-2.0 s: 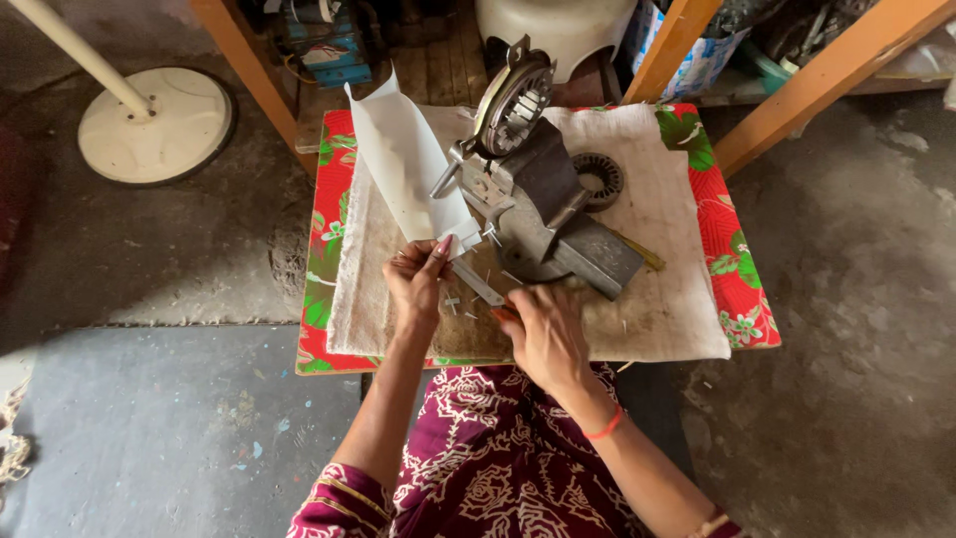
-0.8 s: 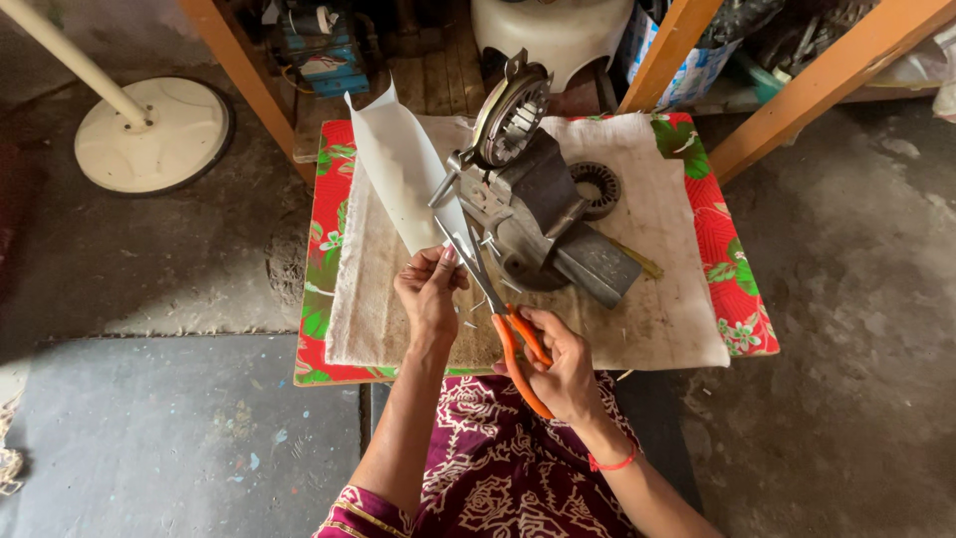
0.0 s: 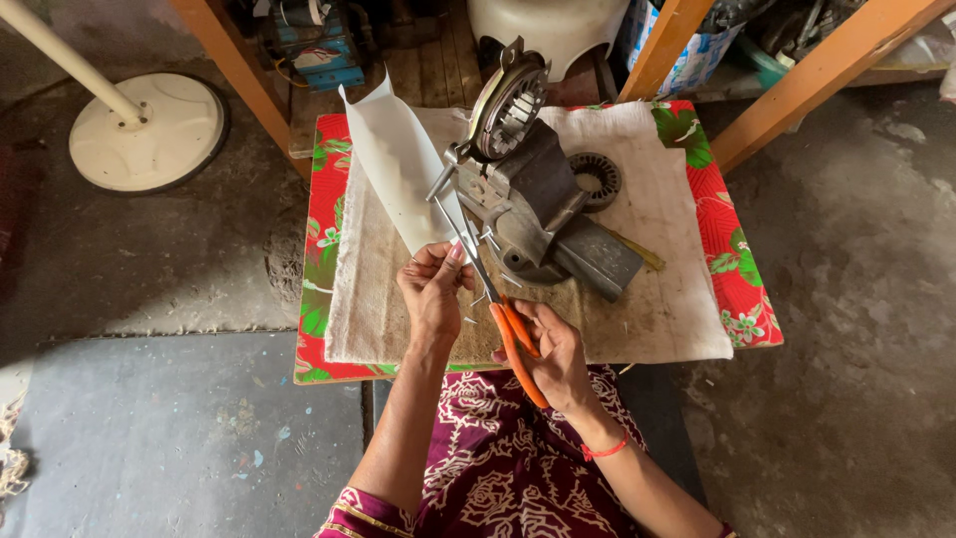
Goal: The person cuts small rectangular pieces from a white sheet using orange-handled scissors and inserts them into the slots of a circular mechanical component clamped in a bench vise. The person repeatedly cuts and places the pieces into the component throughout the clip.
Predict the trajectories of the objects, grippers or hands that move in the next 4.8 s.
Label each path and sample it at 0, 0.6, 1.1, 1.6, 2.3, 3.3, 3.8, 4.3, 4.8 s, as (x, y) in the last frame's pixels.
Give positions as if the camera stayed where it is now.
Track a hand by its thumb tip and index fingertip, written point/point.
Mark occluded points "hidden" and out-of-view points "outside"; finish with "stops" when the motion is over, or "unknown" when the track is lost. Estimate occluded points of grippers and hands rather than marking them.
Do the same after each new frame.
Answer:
orange-handled scissors: (499, 309) (500, 309) (501, 309) (503, 308) (500, 305) (479, 280) (479, 280) (489, 292) (504, 293)
small white paper piece: (463, 248) (464, 246) (464, 246) (466, 250) (466, 255) (452, 266) (450, 264) (437, 253) (431, 254)
left hand: (458, 248)/(461, 249) (459, 245)/(463, 247) (458, 245)/(461, 248) (459, 250)/(463, 249) (460, 255)/(464, 258) (447, 270)/(443, 265) (444, 266)/(444, 264) (437, 252)/(432, 253) (434, 255)/(438, 251)
right hand: (504, 344)/(502, 303) (508, 349)/(509, 302) (511, 352)/(514, 310) (514, 346)/(513, 309) (511, 338)/(507, 304) (457, 261)/(451, 263) (456, 271)/(457, 268) (509, 333)/(507, 296) (523, 316)/(518, 291)

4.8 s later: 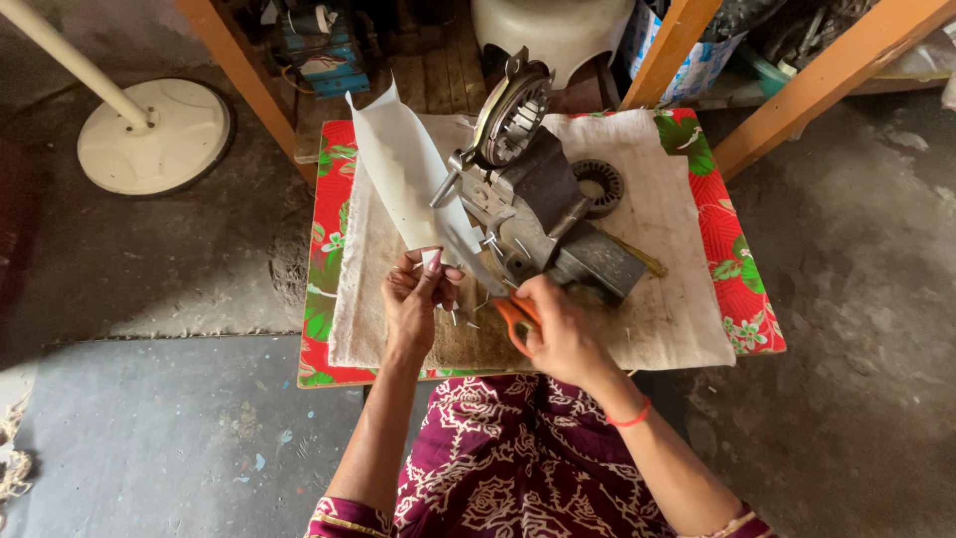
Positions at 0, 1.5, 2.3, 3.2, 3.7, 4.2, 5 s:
orange-handled scissors: (505, 299) (511, 310) (513, 316) (492, 323) stops
small white paper piece: (432, 260) (458, 267) (462, 265) (389, 256) (408, 260) (416, 261) (460, 279)
left hand: (435, 261)/(439, 256) (459, 261)/(465, 268) (460, 262)/(466, 273) (394, 254)/(391, 237) (409, 259)/(409, 263) (418, 265)/(412, 263) (462, 277)/(460, 273)
right hand: (524, 321)/(518, 296) (521, 344)/(521, 300) (532, 345)/(524, 307) (507, 300)/(498, 285) (465, 251)/(459, 243) (462, 269)/(460, 258) (481, 264)/(470, 261)

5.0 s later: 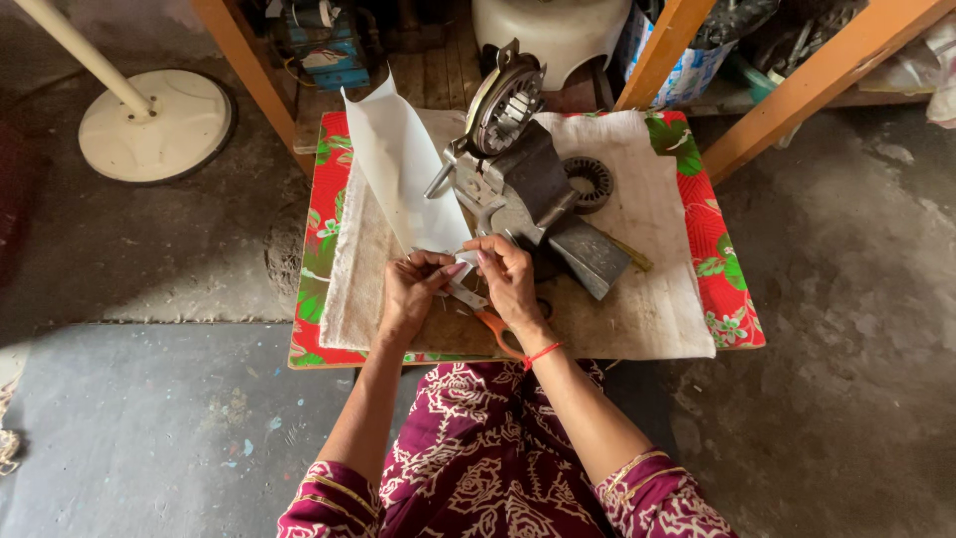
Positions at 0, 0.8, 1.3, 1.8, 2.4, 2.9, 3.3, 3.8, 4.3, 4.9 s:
left hand: (458, 266)/(455, 262) (460, 276)/(456, 259) (452, 271)/(451, 256) (452, 266)/(451, 256) (448, 266)/(450, 255) (448, 268)/(447, 256) (445, 267)/(445, 257) (441, 256)/(448, 258) (441, 255)/(449, 258) (450, 261)/(449, 260)
right hand: (476, 252)/(466, 250) (469, 260)/(463, 245) (469, 261)/(462, 251) (464, 268)/(455, 248) (456, 273)/(461, 256) (456, 272)/(461, 257) (458, 274)/(463, 255) (458, 273)/(460, 254) (458, 272)/(460, 250) (469, 260)/(469, 238)

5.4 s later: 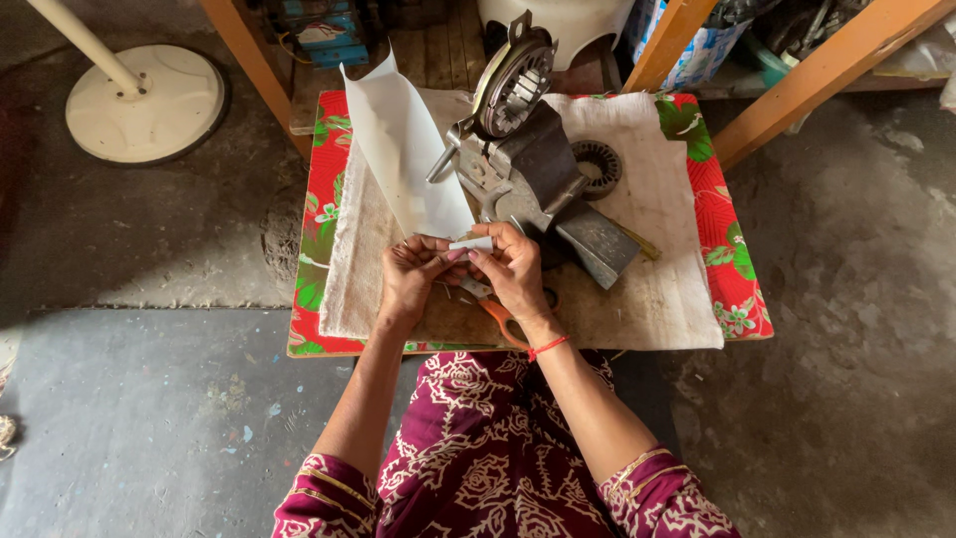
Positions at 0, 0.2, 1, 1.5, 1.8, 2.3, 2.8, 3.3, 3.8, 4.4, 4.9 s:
small white paper rectangle: (472, 244) (472, 244) (471, 247) (474, 240) (465, 242) (470, 236) (326, 370) hidden hidden hidden hidden
left hand: (455, 250)/(453, 248) (455, 251)/(456, 248) (456, 250)/(459, 250) (427, 233)/(436, 239) (456, 249)/(453, 242) (453, 247)/(452, 245) (309, 396)/(302, 394) (328, 432)/(311, 436) (335, 417)/(305, 426) (415, 218)/(380, 196) (408, 218)/(376, 189)
right hand: (471, 251)/(473, 231) (473, 252)/(473, 232) (472, 253)/(472, 232) (476, 242)/(478, 233) (472, 246)/(471, 239) (485, 234)/(478, 225) (491, 239)/(478, 231) (480, 245)/(475, 237) (483, 237)/(478, 227) (454, 261)/(460, 242) (451, 255)/(458, 242)

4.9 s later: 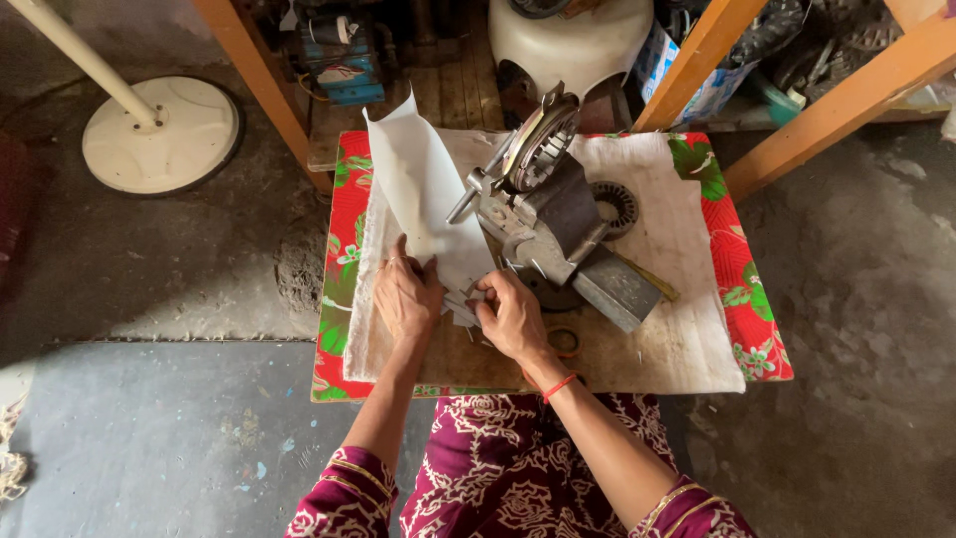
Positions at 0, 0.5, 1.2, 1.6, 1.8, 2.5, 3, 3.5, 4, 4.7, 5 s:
small white paper slot liner: (476, 294) (477, 285) (500, 292) (513, 303) (516, 301) (535, 281) (556, 213) (567, 160) (562, 166) stops
left hand: (430, 264)/(399, 235) (418, 266)/(392, 228) (494, 298)/(492, 291) (499, 304)/(500, 299) (500, 301)/(503, 293) (528, 278)/(532, 270) (533, 237)/(530, 223) (463, 244)/(452, 228) (482, 237)/(478, 231) (558, 119)/(526, 76) (555, 129)/(539, 81)
right hand: (475, 300)/(482, 288) (490, 286)/(496, 287) (516, 295)/(517, 300) (519, 312)/(519, 287) (531, 310)/(519, 285) (541, 279)/(540, 277) (570, 221)/(569, 220) (582, 163)/(580, 161) (571, 168)/(573, 168) stops

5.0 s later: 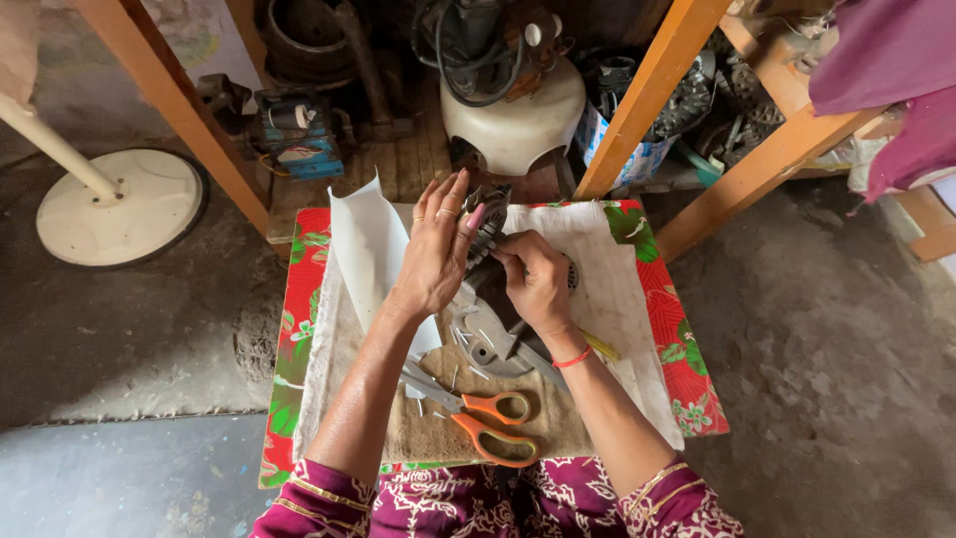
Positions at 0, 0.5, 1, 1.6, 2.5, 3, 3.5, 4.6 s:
left hand: (476, 216)/(461, 173) (472, 215)/(462, 179) (473, 215)/(468, 181) (473, 219)/(468, 185) (475, 226)/(468, 195) (412, 243)/(378, 201) (364, 304)/(355, 306) (252, 526)/outside
right hand: (503, 249)/(504, 250) (500, 249)/(509, 230) (495, 249)/(509, 232) (493, 247)/(507, 237) (494, 247)/(508, 238) (510, 241)/(519, 238) (442, 425)/(456, 398) (442, 416)/(458, 395)

